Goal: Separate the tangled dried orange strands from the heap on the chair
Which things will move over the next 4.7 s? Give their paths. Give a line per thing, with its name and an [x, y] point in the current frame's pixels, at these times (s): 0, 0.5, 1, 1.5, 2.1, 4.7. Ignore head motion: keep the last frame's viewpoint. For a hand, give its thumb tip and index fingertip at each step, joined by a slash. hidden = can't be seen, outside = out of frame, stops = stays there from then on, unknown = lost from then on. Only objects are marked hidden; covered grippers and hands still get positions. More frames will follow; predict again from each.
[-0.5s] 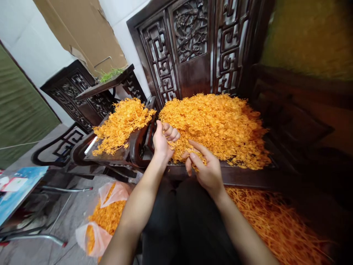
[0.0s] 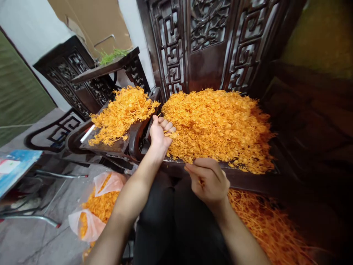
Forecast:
small bunch of loose orange strands: [167, 133] [173, 143] [157, 140] [158, 139] [190, 144] hidden
tangled clump of orange strands: [127, 109] [127, 109] [127, 109] [127, 109] [127, 109] [123, 102]
left hand: [153, 112]/[160, 125] [157, 112]/[166, 128] [146, 113]/[154, 129] [152, 116]/[158, 129] [179, 119]/[192, 127] unknown
right hand: [187, 164]/[183, 163] [176, 150]/[176, 150] [205, 143]/[204, 143] [178, 149]/[179, 135] [187, 163]/[196, 141] [113, 82]/[119, 87]

